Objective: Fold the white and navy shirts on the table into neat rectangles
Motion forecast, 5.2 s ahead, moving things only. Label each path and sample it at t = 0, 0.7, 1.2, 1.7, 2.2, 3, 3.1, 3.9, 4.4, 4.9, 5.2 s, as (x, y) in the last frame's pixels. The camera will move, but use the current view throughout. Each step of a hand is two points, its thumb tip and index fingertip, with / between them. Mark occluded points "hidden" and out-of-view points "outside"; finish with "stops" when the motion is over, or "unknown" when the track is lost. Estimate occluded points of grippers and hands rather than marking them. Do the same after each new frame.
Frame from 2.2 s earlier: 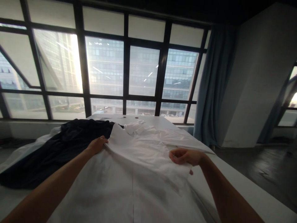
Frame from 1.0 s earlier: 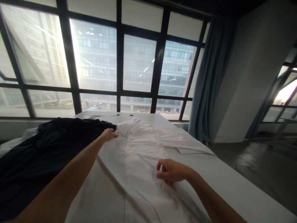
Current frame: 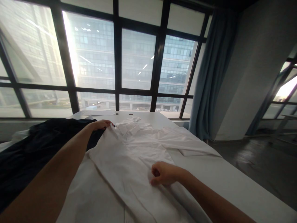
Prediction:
left hand: (109, 126)/(113, 125) (110, 119)/(112, 122) (115, 123)/(111, 122) (116, 122)/(108, 121) (124, 125)/(125, 124) (126, 131)/(126, 129) (127, 132)/(127, 130) (128, 135)/(128, 133) stops
right hand: (154, 185)/(156, 180) (154, 184)/(158, 179) (154, 184)/(157, 178) (154, 183)/(157, 179) (144, 167)/(147, 165) (128, 135)/(127, 134) (129, 134)/(127, 134) (129, 134)/(129, 135) (130, 133)/(130, 135) (130, 134)/(130, 135) (130, 134)/(132, 133)

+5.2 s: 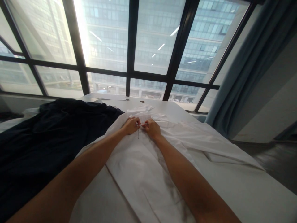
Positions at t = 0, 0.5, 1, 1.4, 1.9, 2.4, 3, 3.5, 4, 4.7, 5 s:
white button-up shirt: (137, 169) (137, 169) (136, 166) (136, 166) (136, 166) (144, 175) (145, 180) (139, 193) (139, 190) (135, 196) (137, 196)
left hand: (140, 126)/(140, 125) (132, 118)/(135, 116) (133, 113)/(133, 111) (135, 121)/(134, 117) (133, 122)/(133, 116) (121, 130)/(118, 124) (120, 128)/(119, 123) (134, 141)/(128, 134) (116, 136)/(115, 135) outside/(69, 212) outside/(65, 222)
right hand: (143, 124)/(145, 124) (151, 123)/(148, 121) (152, 116)/(152, 116) (146, 123)/(149, 116) (151, 122)/(154, 119) (221, 142)/(231, 145) (201, 122)/(199, 121) (167, 159)/(166, 151) (166, 160)/(168, 153) (170, 155)/(170, 151) (168, 156)/(171, 150)

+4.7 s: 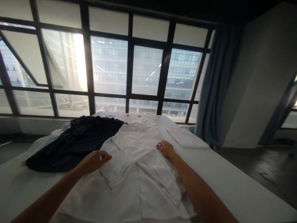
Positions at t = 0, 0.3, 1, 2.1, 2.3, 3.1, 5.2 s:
white button-up shirt: (137, 162) (138, 163) (139, 163) (138, 155) (138, 158) (139, 149) (144, 151)
left hand: (112, 157)/(108, 161) (114, 162)/(107, 164) (120, 176)/(127, 162) (126, 136)/(125, 134) (123, 128)/(121, 129) (127, 121)/(124, 118) (130, 147)/(133, 142)
right hand: (157, 145)/(158, 144) (156, 145)/(159, 143) (157, 143)/(157, 139) (150, 133)/(152, 132) (152, 130)/(154, 129) (148, 124)/(151, 119) (167, 150)/(168, 147)

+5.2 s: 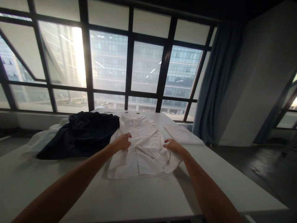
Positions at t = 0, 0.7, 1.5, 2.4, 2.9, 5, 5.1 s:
white button-up shirt: (141, 147) (140, 147) (136, 148) (137, 162) (140, 164) (139, 151) (139, 152)
left hand: (127, 142)/(131, 137) (131, 162)/(133, 151) unknown
right hand: (163, 146)/(165, 143) (162, 142)/(160, 137) (138, 152)/(137, 150) (142, 152)/(142, 145) (143, 154)/(143, 147) (140, 134)/(140, 130) (141, 140)/(141, 136)

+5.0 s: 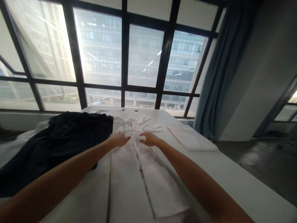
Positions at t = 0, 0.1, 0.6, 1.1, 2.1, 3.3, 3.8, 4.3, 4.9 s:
white button-up shirt: (139, 162) (139, 165) (134, 168) (133, 176) (143, 212) (135, 167) (135, 174) (134, 182) (132, 177)
right hand: (140, 140)/(140, 135) (141, 148)/(141, 141) (133, 171)/(135, 155) (160, 165)/(150, 156) unknown

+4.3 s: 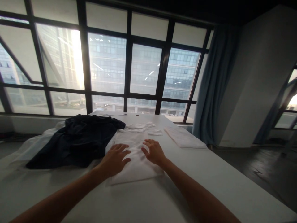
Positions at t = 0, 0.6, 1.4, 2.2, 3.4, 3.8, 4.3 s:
white button-up shirt: (135, 158) (133, 156) (137, 167) (132, 156) (182, 135) (185, 135) (185, 135)
left hand: (129, 161)/(131, 154) (128, 165)/(127, 153) (130, 162)/(132, 153) (125, 153)/(124, 147) (132, 152)/(133, 146) (124, 144)/(122, 143) (115, 134)/(113, 136)
right hand: (142, 149)/(141, 144) (139, 163)/(141, 151) (144, 149)/(145, 143) (149, 155)/(154, 155) (200, 139)/(202, 140) (166, 136)/(166, 135) (150, 148)/(150, 147)

